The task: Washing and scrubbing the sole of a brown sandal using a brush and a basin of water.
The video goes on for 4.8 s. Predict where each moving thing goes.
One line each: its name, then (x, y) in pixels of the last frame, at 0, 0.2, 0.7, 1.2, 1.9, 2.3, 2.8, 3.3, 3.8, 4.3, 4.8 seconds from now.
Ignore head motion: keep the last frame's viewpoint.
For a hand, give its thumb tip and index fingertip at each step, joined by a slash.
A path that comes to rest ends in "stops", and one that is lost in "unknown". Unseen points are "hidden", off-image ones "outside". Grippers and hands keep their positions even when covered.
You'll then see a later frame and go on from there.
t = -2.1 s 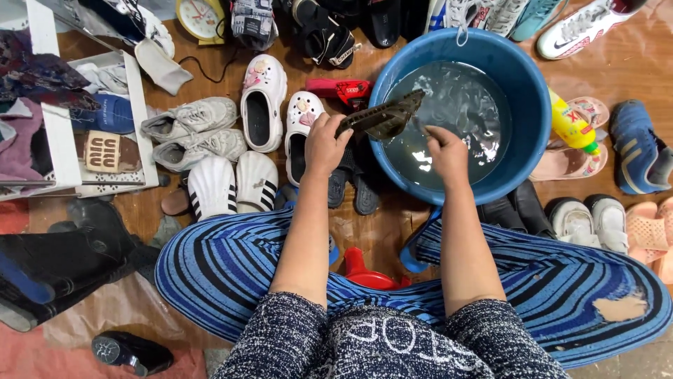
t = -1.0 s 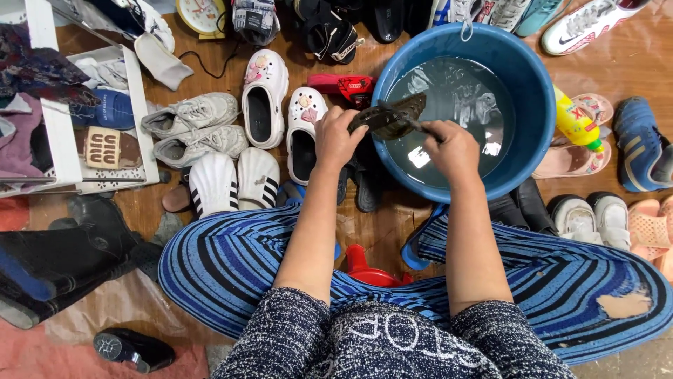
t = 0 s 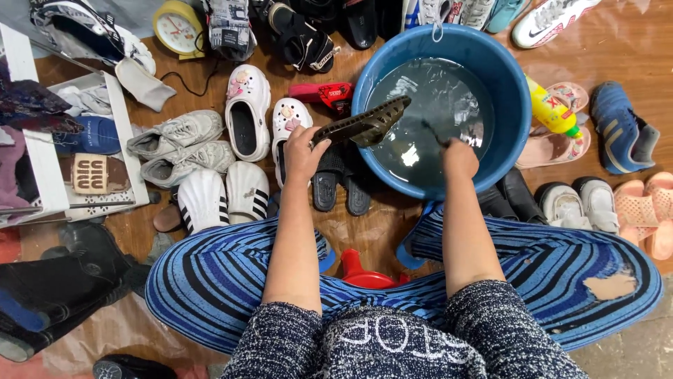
brown slide sandal: (363, 124) (362, 125) (366, 121) (365, 123) (360, 123) (357, 121) (351, 123) (347, 121) (343, 124) stops
small dark toothbrush: (434, 134) (431, 146) (372, 134) (377, 133) (395, 125) (391, 126) (408, 116) (416, 123) (392, 121) (389, 116) (392, 111)
left hand: (329, 140)/(324, 132) (330, 142)/(324, 133) (345, 134)/(335, 126) (342, 137)/(334, 127) (332, 137)/(325, 130) (330, 138)/(323, 132) (325, 140)/(319, 136) (317, 142)/(312, 138) (310, 141)/(307, 141) (310, 141)/(303, 139) (309, 140)/(302, 139)
right hand: (449, 150)/(447, 145) (440, 153)/(441, 149) (396, 151)/(389, 141) (399, 148)/(392, 137) (417, 145)/(412, 136) (415, 146)/(408, 135) (419, 140)/(416, 131) (422, 137)/(419, 126) (400, 130)/(399, 121) (399, 136)/(399, 127) (403, 131)/(402, 123)

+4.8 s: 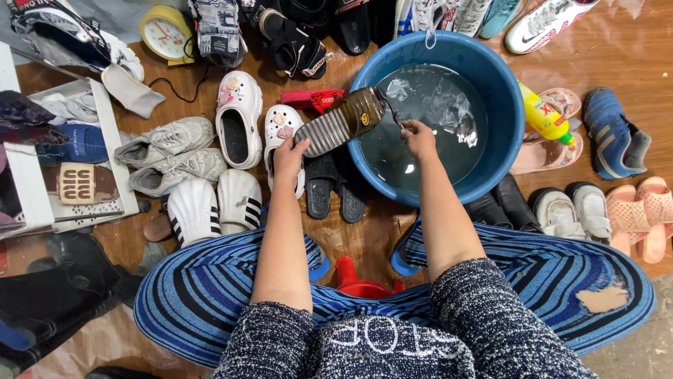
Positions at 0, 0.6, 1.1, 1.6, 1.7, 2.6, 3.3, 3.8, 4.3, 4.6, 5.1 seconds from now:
brown slide sandal: (339, 123) (338, 123) (341, 123) (341, 124) (342, 124) (342, 125) (346, 122) (354, 123) (360, 124) stops
small dark toothbrush: (392, 112) (392, 111) (415, 125) (387, 123) (390, 124) (390, 118) (383, 126) (417, 129) (394, 139) (388, 149) (400, 139)
left hand: (309, 139)/(302, 139) (308, 139)/(303, 141) (310, 139)/(303, 140) (311, 139)/(303, 139) (310, 138)/(301, 138) (311, 139)/(302, 140) (307, 136)/(281, 124) (352, 95)/(363, 106) (339, 98)/(367, 96) (328, 100)/(359, 94) (334, 98)/(354, 93)
right hand: (402, 132)/(402, 124) (400, 130)/(399, 124) (424, 145)/(423, 140) (396, 135)/(394, 126) (400, 135)/(399, 126) (398, 141)/(399, 130) (392, 151)/(392, 140) (425, 154)/(426, 145) (396, 159)/(395, 148) (399, 172)/(398, 163) (405, 165)/(405, 156)

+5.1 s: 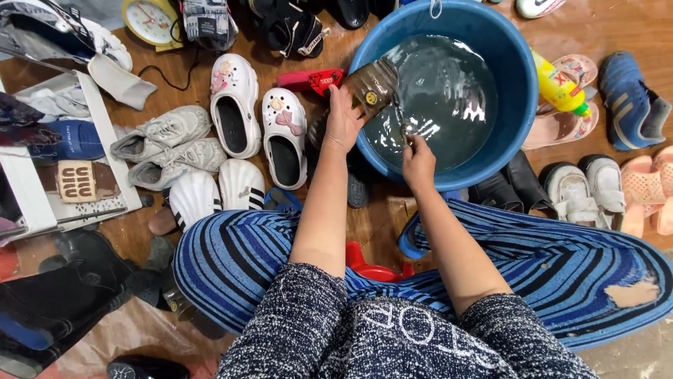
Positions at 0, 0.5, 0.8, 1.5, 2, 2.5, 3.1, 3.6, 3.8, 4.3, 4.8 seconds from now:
brown slide sandal: (355, 101) (370, 114) (366, 116) (366, 111) (366, 111) (366, 110) (392, 83) (362, 105) (361, 105) (357, 113) (356, 109)
small dark toothbrush: (401, 119) (394, 118) (398, 120) (413, 122) (392, 128) (422, 115) (431, 121) (423, 104) (391, 123) (390, 121) (386, 126)
left hand: (328, 79)/(350, 72) (317, 75)/(364, 85) (316, 77)/(367, 82) (317, 78)/(362, 85) (307, 81)/(357, 84) (308, 81)/(358, 86) (338, 69)/(376, 75) (390, 130)/(380, 131) (388, 127)/(381, 133) (389, 137)/(370, 142) (367, 136)/(357, 138)
right hand: (406, 147)/(406, 137) (412, 142)/(410, 132) (415, 144)/(414, 132) (429, 140)/(425, 130) (409, 149)/(406, 137) (429, 144)/(428, 134) (435, 140)/(435, 131) (436, 132)/(435, 122) (401, 142)/(399, 130) (408, 146)/(405, 136) (405, 150)/(401, 140)

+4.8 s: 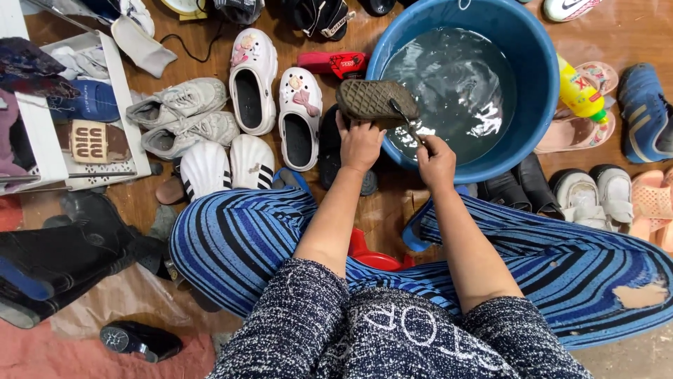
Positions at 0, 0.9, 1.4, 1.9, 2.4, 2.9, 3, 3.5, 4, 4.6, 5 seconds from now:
brown slide sandal: (376, 102) (378, 98) (372, 97) (370, 98) (367, 98) stops
small dark toothbrush: (406, 122) (462, 112) (389, 109) (393, 111) (385, 101) (430, 125) (415, 112) (381, 118) (387, 115) (404, 119) (422, 121)
left hand: (385, 130)/(374, 131) (385, 121)/(377, 117) (379, 118)/(371, 117) (379, 118)/(370, 122) (375, 120)/(368, 121) (374, 121)/(366, 118) (376, 121)/(367, 116) (375, 120)/(367, 120) (373, 119)/(366, 122) stops
right hand: (422, 147)/(419, 137) (466, 139)/(466, 132) (401, 147)/(396, 121) (403, 146)/(399, 122) (396, 140)/(392, 113) (439, 150)/(438, 135) (424, 143)/(425, 122) (393, 150)/(389, 127) (399, 147)/(393, 127) (412, 154)/(408, 131) (436, 149)/(428, 133)

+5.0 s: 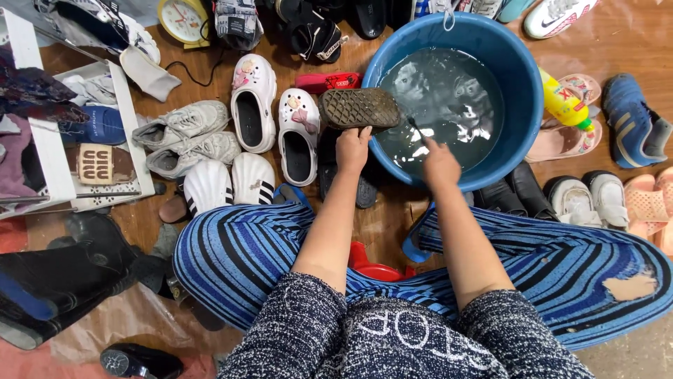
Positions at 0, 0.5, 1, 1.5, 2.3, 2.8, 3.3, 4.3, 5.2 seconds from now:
small dark toothbrush: (417, 130) (363, 127) (382, 134) (377, 126) (405, 133) (398, 128) (389, 114) (390, 107) (400, 110)
right hand: (433, 156)/(425, 140) (384, 160)/(374, 139) (396, 166)/(390, 145) (392, 167)/(387, 147) (416, 164)/(413, 147) (406, 161)/(404, 142) (399, 150)/(396, 129) (398, 139)/(395, 119) (408, 140)/(406, 121)

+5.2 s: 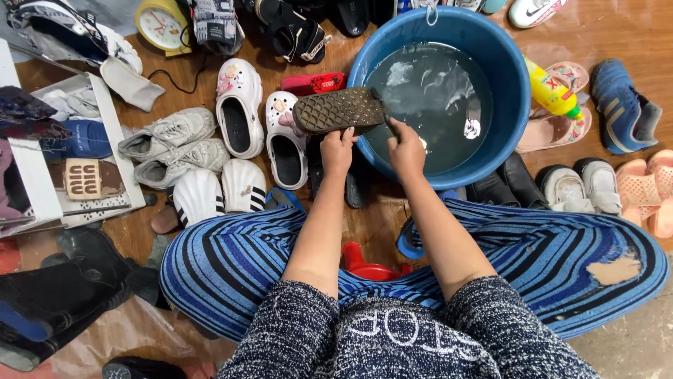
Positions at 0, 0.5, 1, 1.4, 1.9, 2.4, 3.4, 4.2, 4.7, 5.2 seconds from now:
small dark toothbrush: (384, 111) (413, 124) (360, 114) (382, 114) (380, 109) (380, 111) (377, 128) (418, 133) (396, 136) (401, 122)
right hand: (394, 140)/(391, 121) (422, 145)/(417, 133) (378, 143)/(373, 127) (399, 140)/(396, 126) (403, 130)/(398, 118) (398, 131)/(391, 119) (395, 152)/(391, 137) (437, 154)/(431, 143) (410, 154)/(401, 138) (420, 150)/(414, 136)

